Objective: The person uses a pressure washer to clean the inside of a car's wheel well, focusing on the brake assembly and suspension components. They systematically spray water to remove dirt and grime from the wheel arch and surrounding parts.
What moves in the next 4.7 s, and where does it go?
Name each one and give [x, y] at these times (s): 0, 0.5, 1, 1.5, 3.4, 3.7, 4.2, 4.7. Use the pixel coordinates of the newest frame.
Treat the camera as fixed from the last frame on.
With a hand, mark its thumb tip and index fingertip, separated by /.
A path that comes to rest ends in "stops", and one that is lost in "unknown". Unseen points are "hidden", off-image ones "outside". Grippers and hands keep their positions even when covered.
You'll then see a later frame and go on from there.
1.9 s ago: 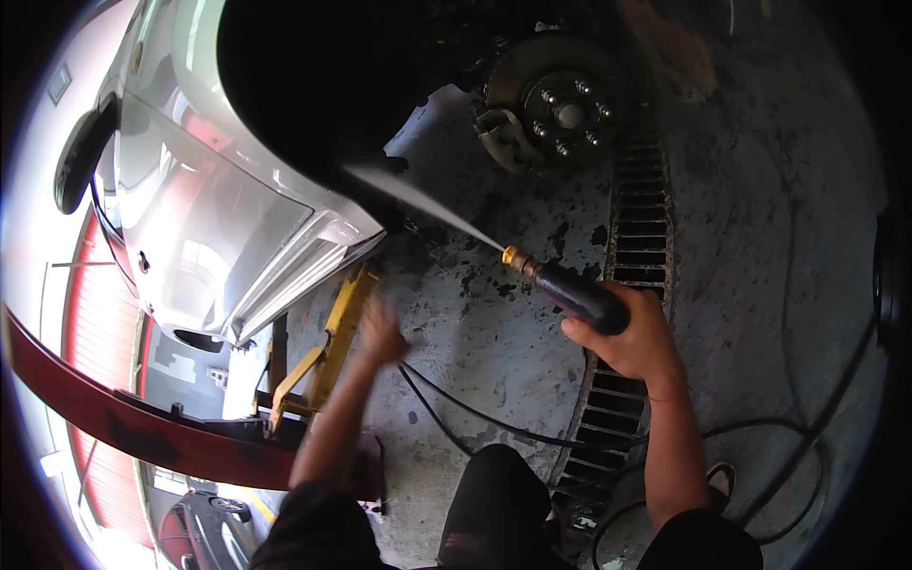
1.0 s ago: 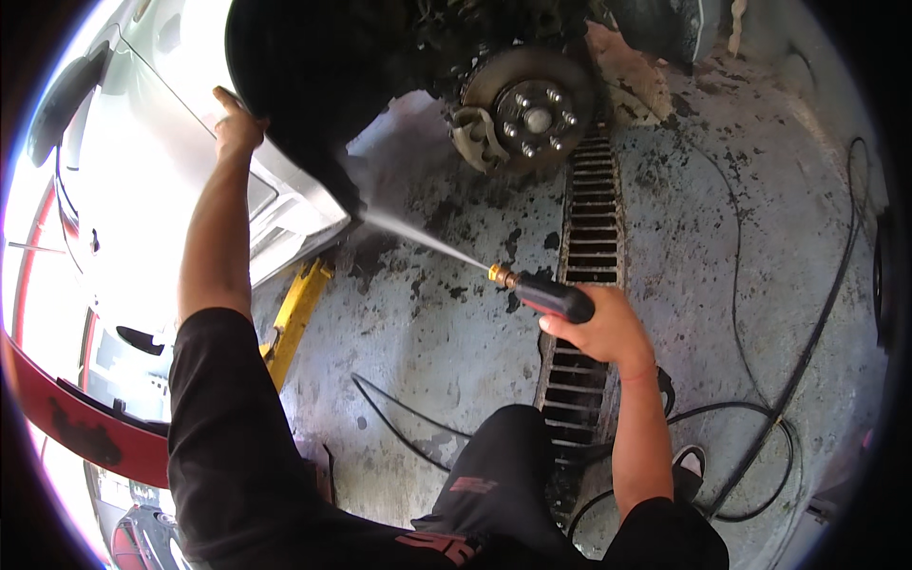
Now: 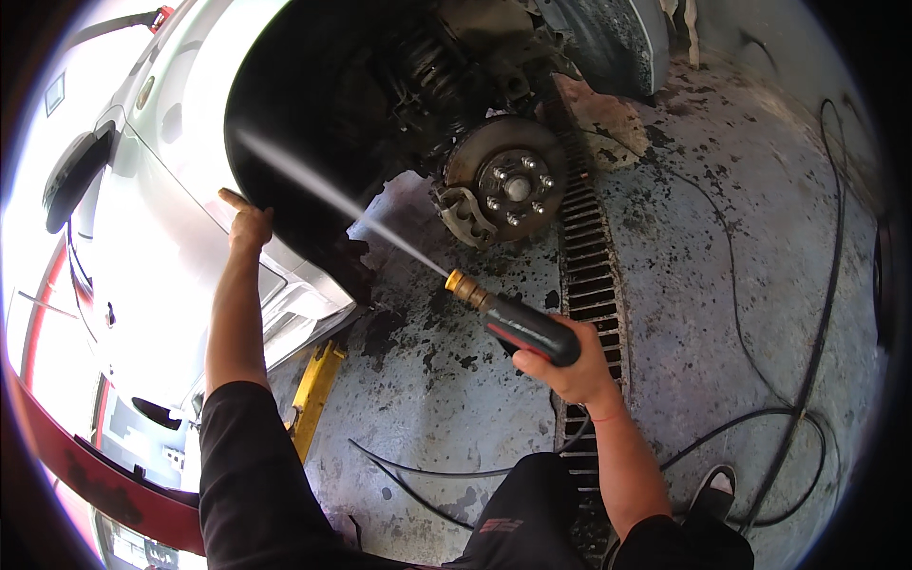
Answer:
black and red pressure washer spray gun: [522, 326] [565, 293] [641, 258] [649, 187] [606, 86] [606, 107] [631, 104] [579, 113]
left hand: [270, 208]/[220, 196] [264, 209]/[217, 194] [267, 206]/[221, 193] [263, 182]/[223, 164] [258, 179]/[222, 169] [259, 179]/[223, 168] [254, 187]/[219, 174] [253, 186]/[217, 177]
right hand: [517, 360]/[522, 337] [558, 323]/[556, 303] [630, 276]/[619, 274] [614, 238]/[660, 157] [610, 126]/[622, 85] [602, 137]/[617, 100] [609, 114]/[621, 119] [569, 126]/[571, 122]

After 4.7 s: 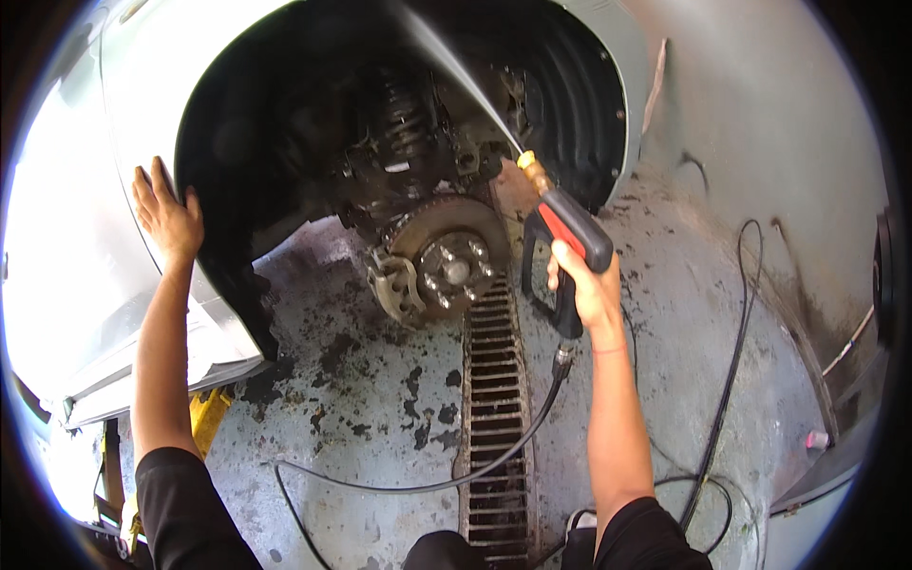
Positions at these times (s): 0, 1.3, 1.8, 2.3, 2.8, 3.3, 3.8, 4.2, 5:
black and red pressure washer spray gun: [569, 228] [471, 289] [508, 266] [441, 327] [421, 337] [408, 368] [458, 292] [447, 315] [535, 190]
left hand: [188, 186]/[156, 158] [182, 194]/[142, 152] [180, 197]/[141, 149] [183, 182]/[143, 145] [183, 190]/[143, 146] [189, 196]/[143, 145] [188, 197]/[144, 148] [188, 198]/[146, 149] [200, 200]/[158, 148]
right hand: [560, 239]/[555, 233] [471, 328]/[468, 301] [496, 306]/[487, 277] [447, 368]/[447, 343] [431, 368]/[432, 347] [427, 400]/[432, 380] [456, 329]/[456, 298] [449, 351]/[452, 314] [517, 222]/[537, 206]

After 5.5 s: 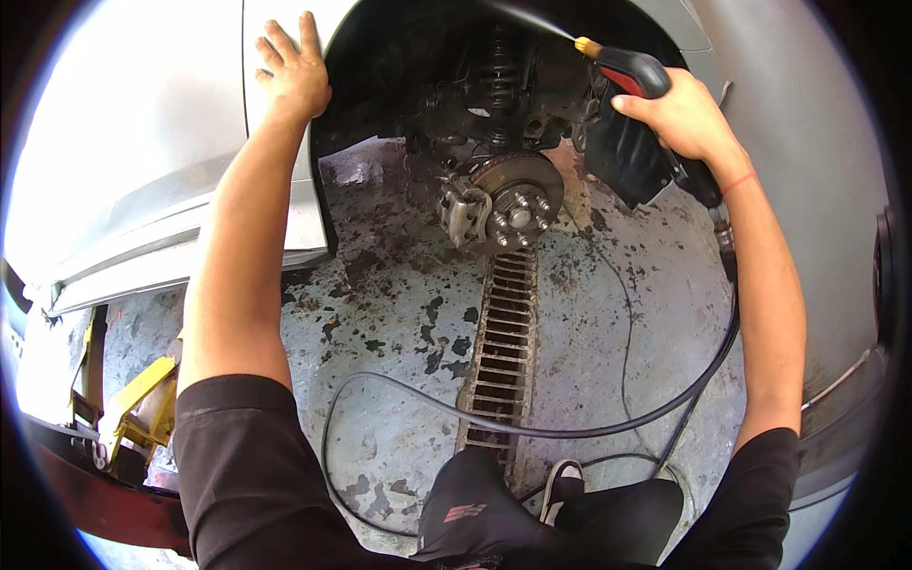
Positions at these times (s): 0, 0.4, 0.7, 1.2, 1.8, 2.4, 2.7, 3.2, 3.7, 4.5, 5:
black and red pressure washer spray gun: [633, 74] [494, 115] [514, 125] [521, 142] [539, 303] [475, 370] [454, 388] [482, 374] stops
left hand: [321, 82]/[304, 14] [317, 82]/[301, 15] [320, 77]/[304, 13] [319, 91]/[292, 17] [299, 77]/[288, 6] [404, 276]/[373, 219] [463, 415]/[459, 411] [516, 394]/[512, 392] [393, 409]/[400, 414] [155, 431]/[154, 426] [83, 439]/[83, 434]
right hand: [620, 106]/[635, 100] [513, 155]/[523, 133] [530, 159]/[541, 141] [541, 176]/[544, 158] [544, 324]/[540, 287] [486, 385]/[478, 358] [459, 398]/[456, 390] [503, 350]/[502, 348] [425, 452]/[408, 440] [445, 454]/[444, 442] [471, 447]/[476, 440]

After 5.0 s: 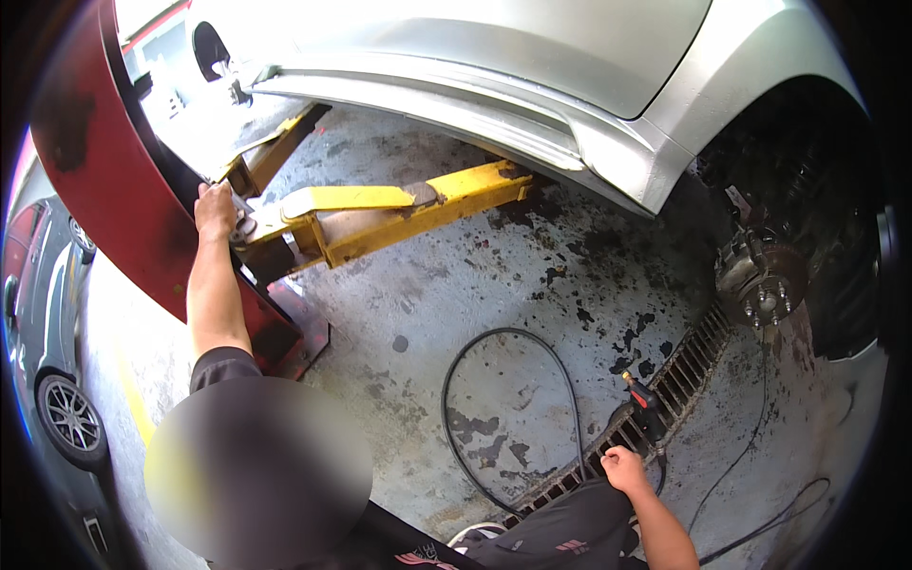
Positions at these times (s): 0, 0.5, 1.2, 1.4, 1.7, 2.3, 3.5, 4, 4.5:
black and red pressure washer spray gun: [644, 403] [644, 403] [627, 396] [632, 397] [720, 351] [747, 371] [678, 252] [687, 252] [709, 240]
left hand: [221, 200]/[224, 196] [224, 220]/[224, 201] [408, 511]/[401, 485] [438, 378]/[430, 343] [703, 99]/[709, 37] [719, 55]/[734, 10] [707, 39]/outside stops
right hand: [602, 459]/[608, 455] [598, 453]/[602, 447] [622, 421]/[635, 406] [629, 415]/[629, 400] [706, 375]/[731, 352] [730, 387]/[739, 363] [676, 257]/[666, 259] [686, 262]/[678, 261] [708, 248]/[702, 238]

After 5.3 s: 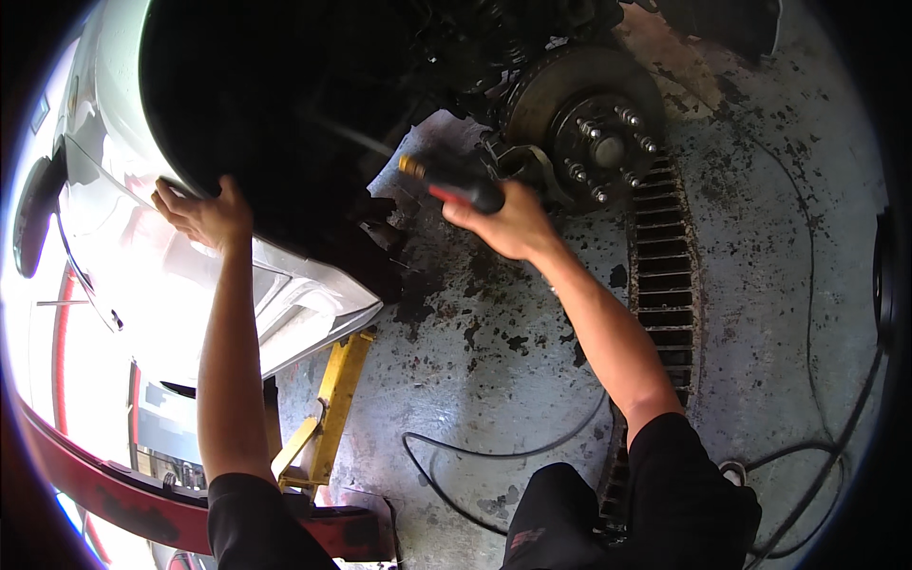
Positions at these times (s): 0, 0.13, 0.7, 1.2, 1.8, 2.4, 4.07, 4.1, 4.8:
black and red pressure washer spray gun: [459, 187] [490, 140] [485, 149] [647, 69] outside hidden hidden hidden hidden
left hand: [223, 176]/[157, 182] [230, 173]/[162, 179] [228, 173]/[171, 181] [236, 174]/[175, 178] [236, 164]/[178, 167] [234, 161]/[175, 167] stops
right hand: [447, 212]/[459, 199] [471, 158]/[488, 160] [481, 176]/[497, 163] [617, 79]/[618, 83] unknown

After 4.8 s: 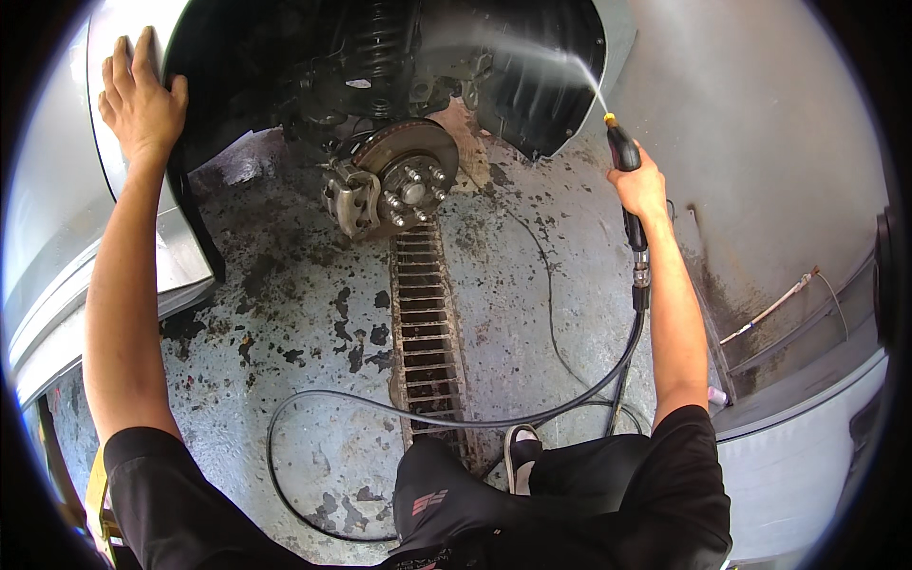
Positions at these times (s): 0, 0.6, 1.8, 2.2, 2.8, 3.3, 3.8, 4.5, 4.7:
black and red pressure washer spray gun: [624, 152] [612, 170] [527, 236] [521, 157] [497, 93] [489, 104] [495, 110] [522, 129] [532, 121]
right hand: [612, 173]/[629, 141] [601, 191]/[622, 161] [515, 240]/[521, 245] [507, 166]/[519, 172] [497, 108]/[507, 106] [494, 114]/[497, 112] [502, 121]/[503, 116] [507, 137]/[517, 145] [517, 127]/[526, 135]

